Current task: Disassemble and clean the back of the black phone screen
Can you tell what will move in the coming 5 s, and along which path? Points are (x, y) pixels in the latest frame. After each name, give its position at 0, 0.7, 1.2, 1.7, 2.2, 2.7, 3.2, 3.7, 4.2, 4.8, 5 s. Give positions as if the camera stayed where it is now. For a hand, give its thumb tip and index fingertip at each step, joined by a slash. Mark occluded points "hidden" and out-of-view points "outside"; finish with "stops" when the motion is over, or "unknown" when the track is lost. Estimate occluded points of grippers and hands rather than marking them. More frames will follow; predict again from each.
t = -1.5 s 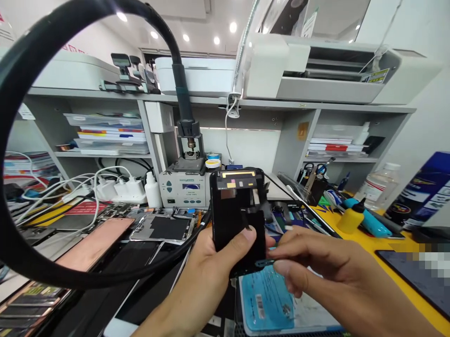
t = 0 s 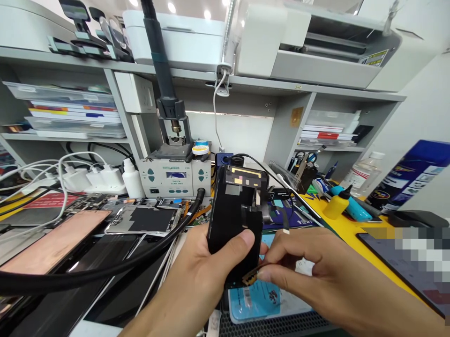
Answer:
black phone screen: (238, 227) (240, 236) (240, 250) (244, 262) (226, 237) (226, 236) (227, 237) (229, 239) (228, 238) (224, 240) (230, 243)
small thin pry card: (257, 271) (257, 280) (254, 293) (253, 299) (262, 250) (267, 284) (268, 286) (271, 287) (267, 262) (277, 264) (283, 266)
left hand: (257, 227)/(262, 248) (258, 232)/(262, 255) (250, 244)/(251, 246) (255, 256)/(254, 255) (232, 228)/(241, 233) (232, 226)/(238, 231) (233, 227)/(238, 234) (236, 228)/(242, 236) (236, 227)/(231, 227) (229, 224)/(243, 239) (238, 227)/(244, 242)
right hand: (260, 271)/(267, 284) (259, 282)/(259, 291) (266, 294)/(267, 305) (259, 293)/(274, 312) (263, 239)/(278, 262) (259, 260)/(282, 282) (259, 262)/(283, 278) (259, 264)/(287, 278) (248, 242)/(265, 266) (260, 242)/(268, 275) (265, 236)/(276, 272)

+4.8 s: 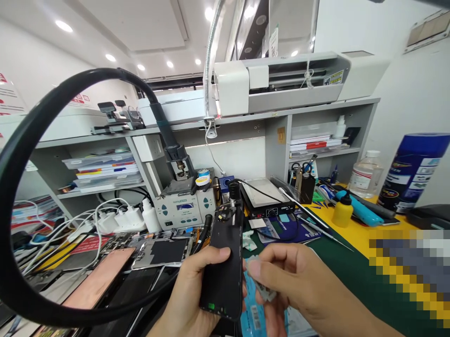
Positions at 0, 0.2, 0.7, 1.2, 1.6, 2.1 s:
black phone screen: (224, 264) (228, 266) (233, 264) stops
small thin pry card: (261, 280) (266, 281) (270, 265) stops
left hand: (228, 248)/(239, 261) (234, 250)/(238, 264) (244, 254)/(244, 262) (247, 255)/(252, 261) (247, 255)/(252, 260) (247, 258)/(246, 265)
right hand: (243, 263)/(258, 291) (247, 257)/(264, 288) (251, 248)/(263, 271) (255, 242)/(264, 270) (256, 242)/(263, 269) (255, 246)/(262, 271)

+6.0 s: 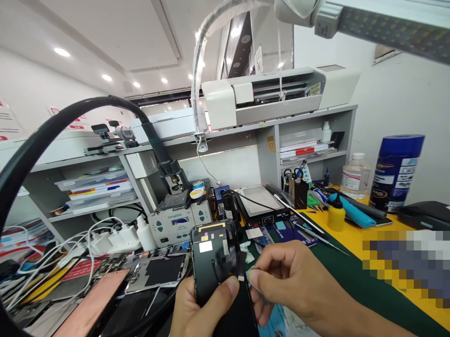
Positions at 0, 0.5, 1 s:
right hand: (244, 285)/(257, 296) (238, 287)/(249, 298) (260, 269)/(256, 278)

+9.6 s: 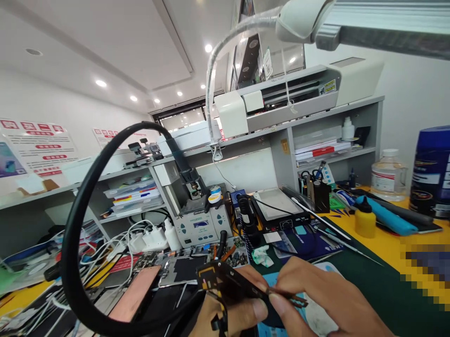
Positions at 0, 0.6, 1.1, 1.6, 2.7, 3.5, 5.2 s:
black phone screen: (247, 294) (250, 293) (250, 292) (248, 291) (240, 281) (240, 279) hidden
small thin pry card: (284, 295) (285, 288) (285, 287) (284, 286) (283, 272) (282, 270) hidden
left hand: (256, 290)/(260, 279) (262, 304)/(263, 289) (263, 303)/(261, 290) (263, 301)/(262, 285) (266, 286)/(261, 261) (266, 282)/(263, 262) unknown
right hand: (284, 289)/(280, 302) (280, 282)/(281, 297) (280, 286)/(279, 296) (280, 284)/(282, 297) (269, 270)/(280, 291) (267, 268)/(281, 287) (276, 288)/(285, 303)

